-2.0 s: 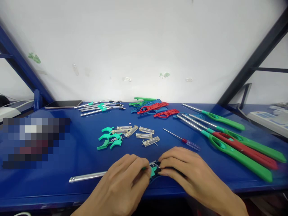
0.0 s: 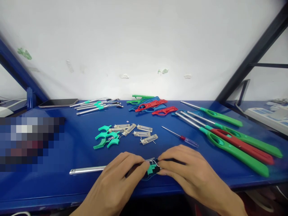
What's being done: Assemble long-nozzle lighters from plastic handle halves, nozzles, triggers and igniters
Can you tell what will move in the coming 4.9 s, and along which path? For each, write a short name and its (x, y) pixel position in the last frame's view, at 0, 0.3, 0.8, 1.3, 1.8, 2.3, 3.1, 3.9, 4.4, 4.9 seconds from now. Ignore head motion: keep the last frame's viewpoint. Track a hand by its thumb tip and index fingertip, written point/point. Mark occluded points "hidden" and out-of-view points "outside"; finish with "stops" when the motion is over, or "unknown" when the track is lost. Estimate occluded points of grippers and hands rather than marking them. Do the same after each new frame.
blue lighter handle half with metal nozzle and green trigger: (149, 168) (150, 168) (149, 170) (148, 169) (147, 169) (148, 169) (146, 169) (145, 169) (142, 170) (141, 169)
right hand: (161, 170)/(159, 172) (163, 167)/(158, 171) (160, 171)/(159, 173) (159, 174)/(159, 174) (160, 174)/(160, 175) (160, 173)/(160, 174) (168, 181)/(157, 170) (152, 178)/(144, 160) (150, 179)/(141, 166) (149, 178)/(141, 159)

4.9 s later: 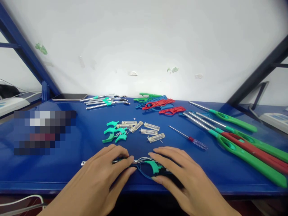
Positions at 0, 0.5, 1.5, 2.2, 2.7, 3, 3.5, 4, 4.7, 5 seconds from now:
blue lighter handle half with metal nozzle and green trigger: (149, 166) (150, 164) (151, 166) (151, 166) (151, 166) (152, 167) (156, 167) (156, 168) (150, 166) (150, 166)
clear plastic lighter gas tank: (152, 127) (152, 127) (152, 127) (152, 127) (152, 127) (152, 127) (152, 127) (152, 127) (152, 120) (155, 113)
left hand: (130, 167)/(136, 164) (136, 163)/(146, 165) (138, 163)/(147, 165) (135, 165)/(147, 167) (131, 164)/(147, 163) (142, 162)/(152, 154) (149, 163)/(155, 166) (145, 167)/(156, 165) (130, 134)/(139, 132) (137, 119)/(135, 112)
right hand: (156, 175)/(149, 156) (165, 165)/(152, 158) (172, 160)/(158, 164) (171, 159)/(160, 165) (170, 161)/(160, 166) (168, 161)/(161, 165) (169, 160)/(166, 160) (169, 115)/(167, 113) (153, 126)/(152, 118) (156, 120)/(155, 113)

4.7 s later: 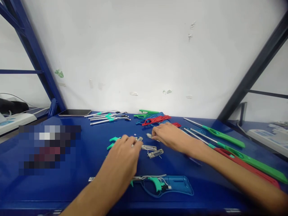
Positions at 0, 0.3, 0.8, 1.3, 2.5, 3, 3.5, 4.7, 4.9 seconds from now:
clear plastic lighter gas tank: (152, 136) (154, 130) (155, 128) (155, 127) (152, 133) (152, 134) (151, 135) (193, 166) (182, 174)
tiny white plastic ring: (135, 134) hidden hidden hidden hidden (146, 132) hidden hidden hidden
left hand: (132, 149)/(140, 148) (138, 134)/(136, 128) unknown

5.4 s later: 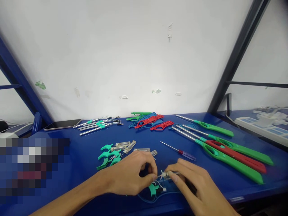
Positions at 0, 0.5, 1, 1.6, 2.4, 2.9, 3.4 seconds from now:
right hand: (173, 178)/(165, 171) (173, 179)/(165, 173) (174, 182)/(166, 172) (170, 177)/(160, 175) stops

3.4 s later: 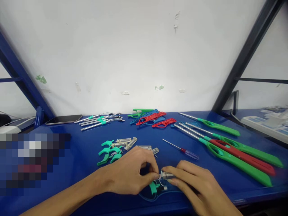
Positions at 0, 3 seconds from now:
right hand: (172, 178)/(160, 171) (172, 180)/(164, 180)

